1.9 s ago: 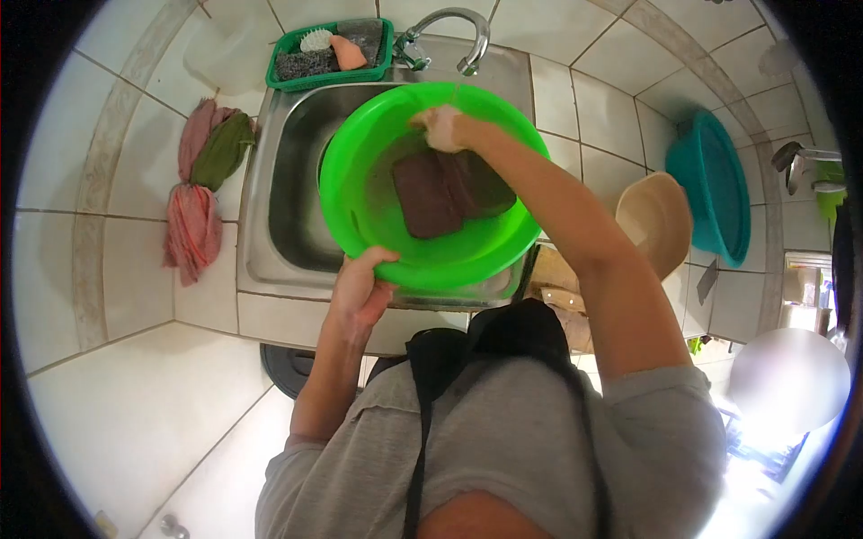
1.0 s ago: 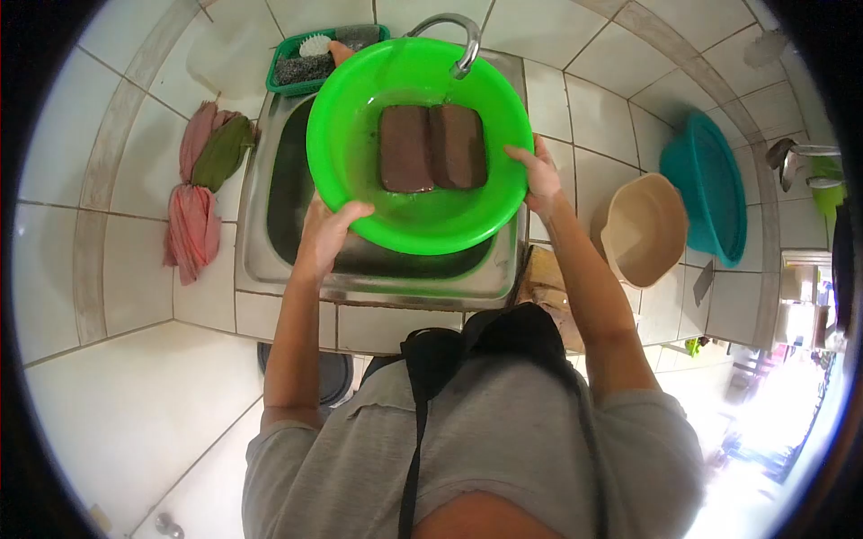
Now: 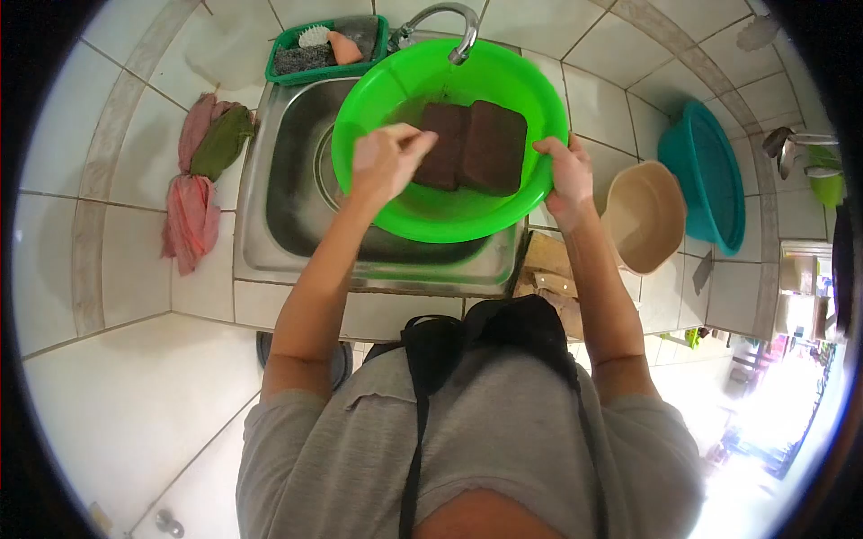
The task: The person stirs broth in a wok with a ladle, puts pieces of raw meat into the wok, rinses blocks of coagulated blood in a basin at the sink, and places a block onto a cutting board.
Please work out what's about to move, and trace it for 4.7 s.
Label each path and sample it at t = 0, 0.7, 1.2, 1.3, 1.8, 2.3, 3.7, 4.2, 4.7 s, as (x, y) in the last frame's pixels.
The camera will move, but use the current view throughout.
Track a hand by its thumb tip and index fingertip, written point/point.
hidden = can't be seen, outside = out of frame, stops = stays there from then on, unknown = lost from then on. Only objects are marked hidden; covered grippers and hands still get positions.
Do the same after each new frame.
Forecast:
green plastic basin: (450, 141) (436, 136) (428, 144) (420, 153) (384, 167) (360, 132) (437, 148) (480, 108) (478, 104)
dark brown blood block: (442, 146) (442, 146) (424, 145) (415, 154) (380, 172) (422, 133) (443, 123) stops
dark brown blood block: (494, 148) (494, 148) (472, 144) (462, 149) (429, 155) (400, 78) (498, 106) stops
left hand: (432, 142)/(417, 137) (458, 85)/(440, 94) (467, 136)/(398, 112) (463, 145)/(390, 122) (431, 143)/(362, 136) (392, 81)/(370, 90) (335, 162)/(333, 177) (400, 119)/(393, 132) (394, 109)/(387, 121)
right hand: (539, 141)/(542, 126) (515, 134)/(520, 121) (514, 140)/(515, 125) (497, 140)/(497, 124) (455, 142)/(459, 135) (399, 90)/(412, 69) (535, 133)/(531, 122) (505, 117)/(516, 57) (420, 78)/(420, 74)

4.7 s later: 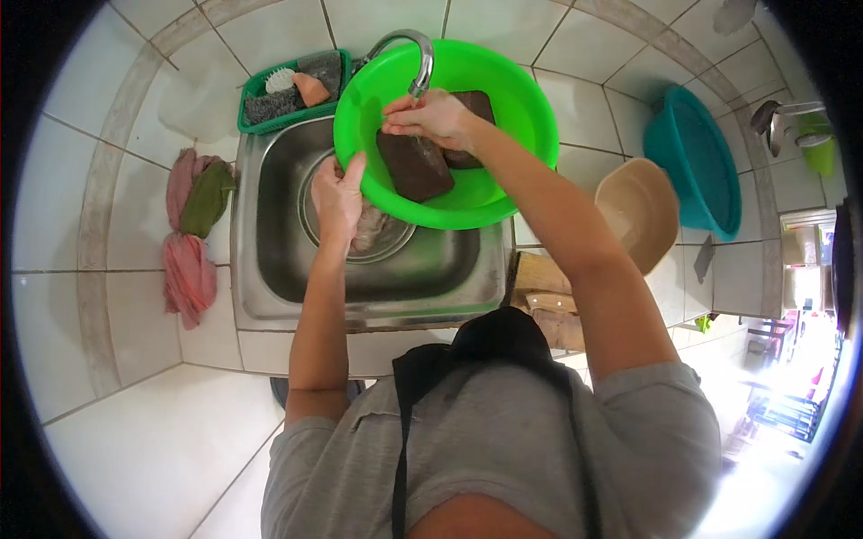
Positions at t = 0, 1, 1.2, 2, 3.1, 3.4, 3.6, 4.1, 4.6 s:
green plastic basin: (446, 133) (447, 131) (448, 130) (447, 129) (454, 122) (454, 123) (454, 123) (442, 163) (431, 221)
left hand: (361, 154)/(358, 164) (365, 146)/(350, 163) (365, 145)/(350, 164) (363, 146)/(346, 162) (456, 88)/(450, 107) (413, 100)/(401, 103) (364, 96)/(348, 86) (348, 150)/(338, 159) (341, 212)/(327, 207)
right hand: (383, 116)/(385, 110) (460, 97)/(464, 96) (406, 93)/(408, 106) (476, 94)/(476, 78) (540, 97)/(552, 94) (540, 98)/(550, 95) (538, 97)/(549, 94) (531, 154)/(527, 146) (521, 203)/(519, 185)

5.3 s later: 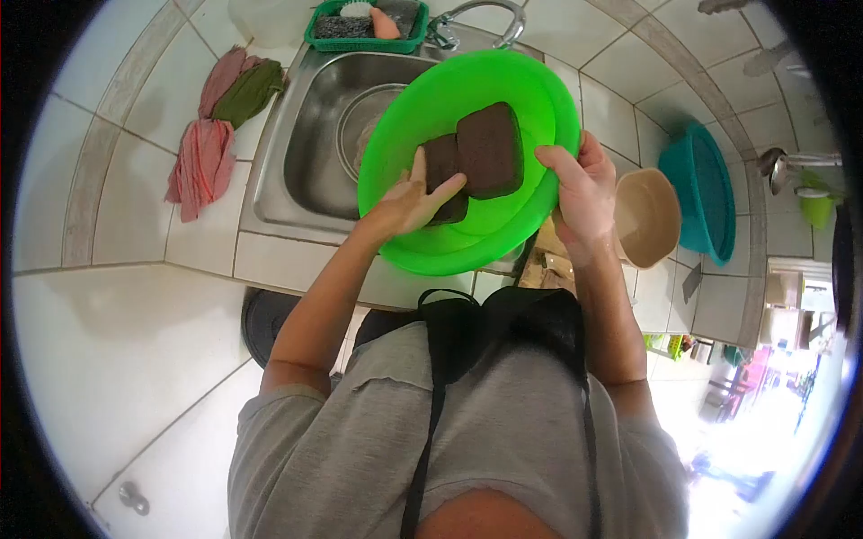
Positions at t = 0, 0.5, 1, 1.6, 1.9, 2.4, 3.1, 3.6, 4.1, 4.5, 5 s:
green plastic basin: (469, 162) (418, 127) (397, 111) (399, 106) (402, 106) (402, 110) (527, 192) (665, 256) (699, 358) (694, 343) (629, 140)
dark brown blood block: (442, 179) (444, 138) (420, 99) (421, 90) (423, 90) (420, 94) (581, 119) stops
dark brown blood block: (489, 150) (451, 87) (408, 72) (408, 64) (410, 65) (501, 83) (623, 132) stops
left hand: (464, 181)/(415, 149) (453, 129)/(421, 117) (472, 112)/(433, 78) (490, 109)/(445, 68) (495, 111)/(452, 67) (486, 121)/(457, 79) (412, 105)/(403, 99) (450, 43)/(459, 36) (441, 49)/(451, 45) (470, 96)/(468, 84) (570, 135)/(566, 125)
right hand: (542, 146)/(546, 135) (430, 103)/(445, 95) (396, 130)/(410, 114) (399, 138)/(417, 121) (400, 137)/(419, 122) (397, 145)/(416, 128) (640, 189)/(639, 168) (754, 320)/(754, 304) (738, 415)/(737, 411) (742, 398)/(744, 391) (709, 188)/(702, 183)

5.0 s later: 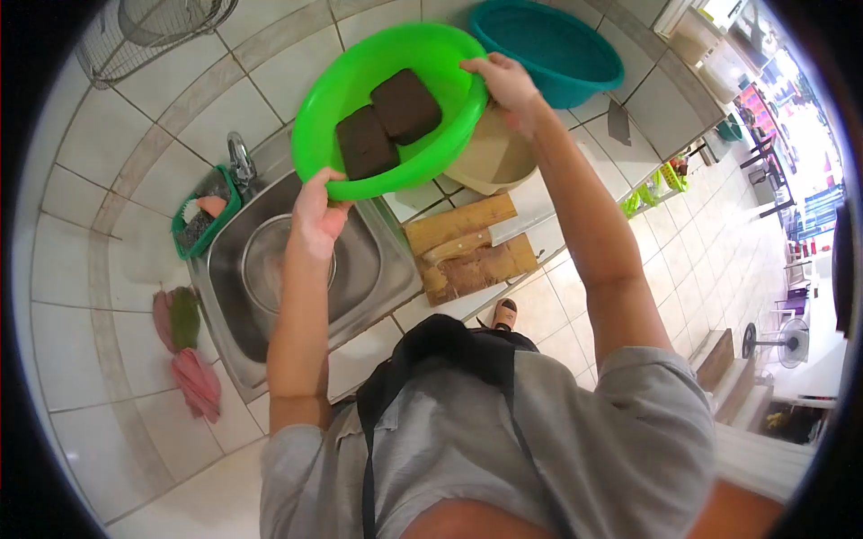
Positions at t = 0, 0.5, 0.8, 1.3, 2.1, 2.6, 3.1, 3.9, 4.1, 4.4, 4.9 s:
green plastic basin: (390, 110) (366, 113) (377, 108) (384, 102) stops
beige plastic bowl: (491, 154) (494, 134) (497, 132) (532, 145) (265, 279) (294, 275) (502, 146) (585, 150) stops
wooden-handled kitchen knife: (491, 236) (491, 236) (491, 236) (491, 236) (491, 236) (495, 232) (636, 175) (630, 166) (588, 171) (551, 180) (562, 171)
wooden cutting board: (469, 249) (469, 249) (469, 249) (469, 249) (469, 249) (469, 249) (469, 249) (469, 249) (466, 248) (463, 243) (472, 222)
left hand: (336, 171)/(332, 164) (337, 162)/(326, 153) (346, 150)/(339, 148) (450, 176)/(427, 170) (297, 312)/(303, 293) (290, 347)/(292, 322) (444, 183)/(439, 150) (505, 227)/(489, 175) (500, 283)/(478, 232) (497, 273)/(473, 228) (417, 111)/(378, 98)
right hand: (472, 63)/(473, 63) (538, 150)/(548, 126) (541, 133)/(546, 111) (581, 128)/(575, 116) (277, 216)/(273, 182) (459, 268)/(439, 248) (654, 183)/(663, 174) (661, 208)/(646, 192) (628, 203)/(611, 180) (591, 217)/(576, 188) (585, 214)/(586, 181)

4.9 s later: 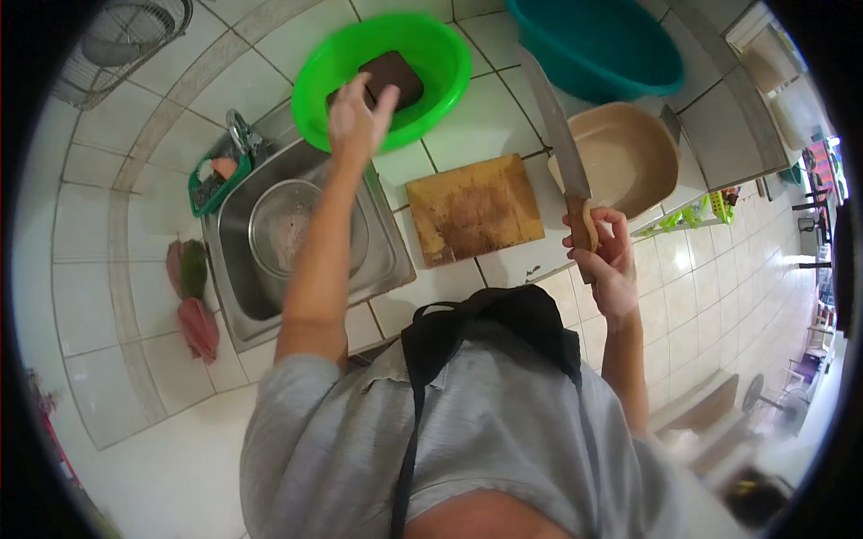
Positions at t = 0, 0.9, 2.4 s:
dark brown blood block: (392, 80) (414, 82) (492, 204)
wooden-handled kitchen knife: (574, 189) (555, 169) (585, 237)
left hand: (408, 100)/(370, 81) (438, 94)/(395, 45) (463, 204)/(502, 205)
right hand: (577, 255)/(590, 214) (568, 226)/(578, 191) (590, 292)/(602, 271)

